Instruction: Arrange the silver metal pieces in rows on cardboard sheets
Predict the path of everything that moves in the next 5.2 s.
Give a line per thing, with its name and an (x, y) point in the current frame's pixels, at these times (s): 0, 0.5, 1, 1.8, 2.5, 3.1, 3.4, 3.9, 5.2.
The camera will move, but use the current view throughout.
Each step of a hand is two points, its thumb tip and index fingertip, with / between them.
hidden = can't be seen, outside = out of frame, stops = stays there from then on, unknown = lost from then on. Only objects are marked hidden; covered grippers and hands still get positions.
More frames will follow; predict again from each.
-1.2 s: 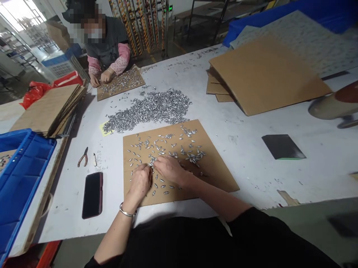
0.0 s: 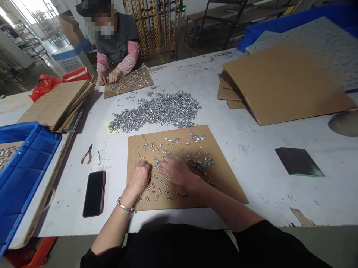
left hand: (149, 169)/(151, 173) (149, 170)/(149, 174) (138, 164)/(142, 166) (145, 166)/(147, 169) (149, 163)/(152, 164) (148, 158)/(149, 161) (145, 154)/(147, 157) (141, 155)/(143, 157) (154, 164)/(158, 166)
right hand: (163, 167)/(164, 171) (160, 166)/(160, 169) (155, 165)/(156, 166) (159, 166)/(159, 168) (167, 167)/(167, 169) (162, 156)/(163, 159) (162, 154)/(163, 156) (159, 158)/(160, 159) (163, 160)/(164, 162)

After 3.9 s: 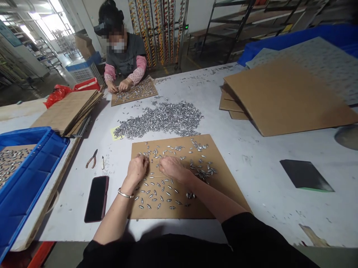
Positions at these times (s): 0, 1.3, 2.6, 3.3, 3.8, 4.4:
left hand: (144, 161)/(147, 163) (157, 170)/(161, 173) (141, 172)/(143, 175) (138, 173)/(140, 175) (134, 157)/(137, 158) (142, 144)/(143, 147)
right hand: (162, 165)/(163, 166) (166, 167)/(167, 169) (168, 169)/(170, 173) (170, 171)/(169, 174) (161, 154)/(162, 156) (159, 146)/(160, 147)

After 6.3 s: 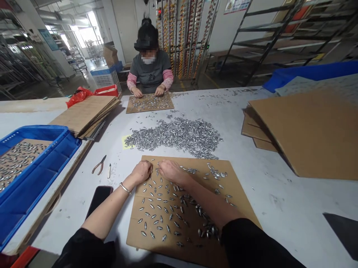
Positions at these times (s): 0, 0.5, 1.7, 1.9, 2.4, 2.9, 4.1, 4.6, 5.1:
left hand: (148, 171)/(151, 174) (137, 163)/(139, 166) (152, 158)/(153, 161) (149, 159)/(150, 161) (146, 159)/(149, 161) (151, 166)/(153, 168) (152, 167)/(154, 169) (161, 167)/(162, 171) (157, 166)/(158, 169)
right hand: (160, 168)/(162, 170) (154, 163)/(156, 166) (165, 160)/(165, 162) (161, 161)/(159, 163) (166, 164)/(165, 165) (169, 169)/(170, 170) (168, 161)/(168, 162) (168, 165)/(170, 168) (172, 167)/(172, 170)

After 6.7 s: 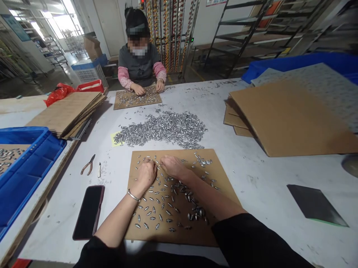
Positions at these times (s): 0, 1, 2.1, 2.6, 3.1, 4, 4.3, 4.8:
left hand: (154, 165)/(154, 168) (142, 172)/(144, 176) (151, 166)/(151, 171) (151, 163)/(152, 166) (160, 159)/(161, 162) (139, 165)/(142, 166) (137, 169)/(139, 171) (137, 174)/(140, 176)
right hand: (162, 163)/(163, 166) (161, 170)/(163, 172) (169, 162)/(172, 166) (166, 162)/(168, 165) unknown

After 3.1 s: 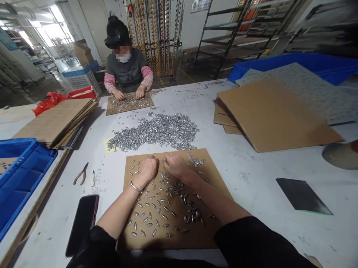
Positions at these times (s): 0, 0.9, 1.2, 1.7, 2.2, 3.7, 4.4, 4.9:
left hand: (154, 163)/(156, 166) (133, 171)/(136, 172) (131, 175)/(134, 177) (132, 181)/(135, 182) (135, 181)/(138, 183) (146, 184)/(148, 186) (163, 176)/(165, 182) (164, 174)/(164, 179)

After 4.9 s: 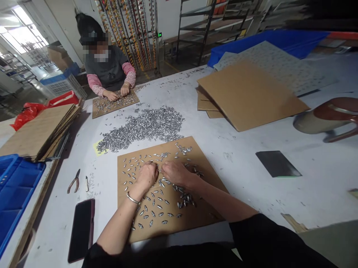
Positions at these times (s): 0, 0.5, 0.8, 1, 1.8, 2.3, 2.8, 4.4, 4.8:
left hand: (155, 168)/(156, 172) (146, 160)/(148, 163) (141, 155)/(143, 159) (149, 154)/(151, 157) (149, 152)/(150, 154) (158, 179)/(158, 182) (157, 179)/(159, 182) (155, 154)/(158, 157) (154, 155)/(155, 157)
right hand: (163, 170)/(165, 172) (161, 156)/(163, 159) (159, 155)/(161, 156) (157, 156)/(159, 157) (163, 166)/(166, 169) (164, 177)/(164, 178) (168, 160)/(167, 161) (165, 149)/(165, 151) (165, 148)/(165, 151)

